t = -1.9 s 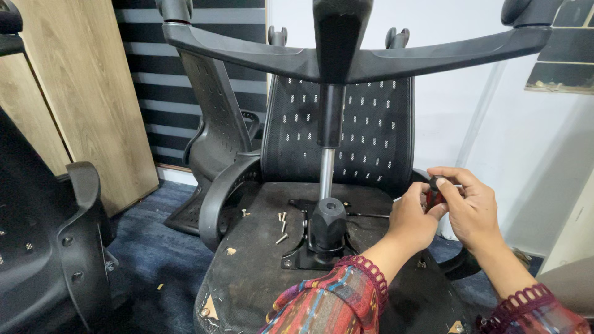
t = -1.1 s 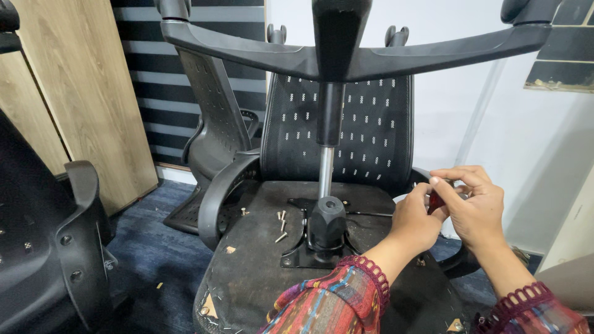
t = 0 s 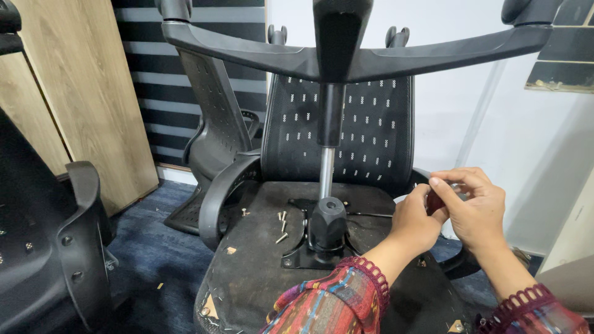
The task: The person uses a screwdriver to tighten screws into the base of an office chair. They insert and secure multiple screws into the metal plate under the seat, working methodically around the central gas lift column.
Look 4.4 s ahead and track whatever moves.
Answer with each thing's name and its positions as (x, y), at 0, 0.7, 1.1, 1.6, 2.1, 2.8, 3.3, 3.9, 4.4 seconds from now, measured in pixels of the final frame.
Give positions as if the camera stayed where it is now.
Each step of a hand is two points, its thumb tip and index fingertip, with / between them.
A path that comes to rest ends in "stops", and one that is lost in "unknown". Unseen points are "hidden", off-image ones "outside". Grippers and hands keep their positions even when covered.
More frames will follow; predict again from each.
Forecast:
right hand: (435, 182)/(436, 174) (439, 180)/(435, 174) (439, 180)/(439, 172) (448, 180)/(444, 173) (447, 180)/(440, 176) (452, 181)/(441, 174) (448, 179)/(445, 171) (440, 182)/(438, 173) (438, 183)/(438, 173)

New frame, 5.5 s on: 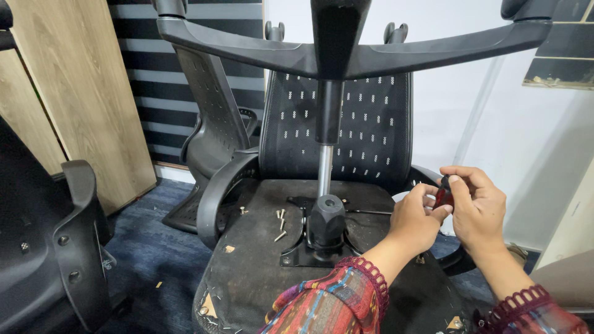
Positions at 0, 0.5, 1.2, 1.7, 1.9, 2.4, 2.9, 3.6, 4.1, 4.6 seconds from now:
right hand: (453, 177)/(444, 170) (448, 177)/(447, 168) (454, 177)/(449, 169) (444, 179)/(445, 170) (446, 179)/(443, 170) (439, 179)/(441, 170) (440, 178)/(445, 169) (437, 179)/(438, 170) (441, 178)/(439, 171) (452, 177)/(441, 169)

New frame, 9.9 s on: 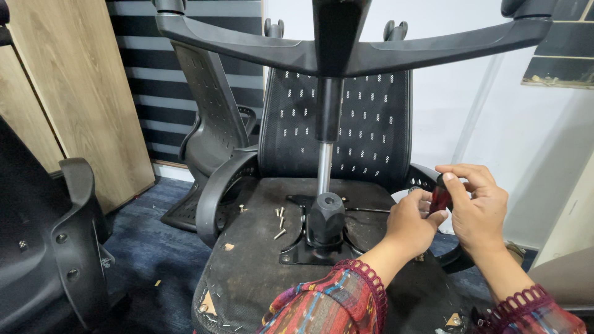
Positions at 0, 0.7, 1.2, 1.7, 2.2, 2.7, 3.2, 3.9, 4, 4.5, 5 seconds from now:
left hand: (447, 214)/(435, 201) (444, 215)/(434, 203) (446, 216)/(434, 206) (445, 214)/(433, 202) (453, 195)/(438, 179) (447, 198)/(437, 189) (447, 200)/(438, 189) (449, 201)/(437, 188) (449, 203)/(437, 189) (454, 206)/(438, 192) (454, 204)/(439, 190)
right hand: (448, 176)/(442, 169) (446, 178)/(435, 171) (435, 180)/(434, 171) (443, 179)/(440, 173) (450, 176)/(439, 171) (435, 178)/(432, 173) (431, 180)/(433, 171) (434, 178)/(434, 169) (438, 178)/(435, 169) (445, 176)/(446, 170) (454, 175)/(442, 170)

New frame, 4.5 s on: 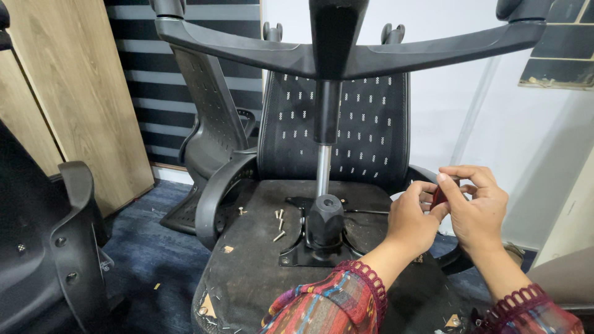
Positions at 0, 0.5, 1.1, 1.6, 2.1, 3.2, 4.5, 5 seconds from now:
left hand: (452, 207)/(436, 193) (452, 205)/(437, 191) (449, 203)/(435, 190) (445, 200)/(434, 188) (446, 202)/(436, 196) (445, 186)/(433, 168) (447, 192)/(439, 178) (450, 195)/(440, 180)
right hand: (443, 177)/(444, 171) (452, 176)/(440, 171) (452, 176)/(441, 170) (435, 180)/(429, 172) (430, 180)/(432, 171) (440, 174)/(436, 169) (437, 175)/(439, 166) (448, 174)/(437, 169)

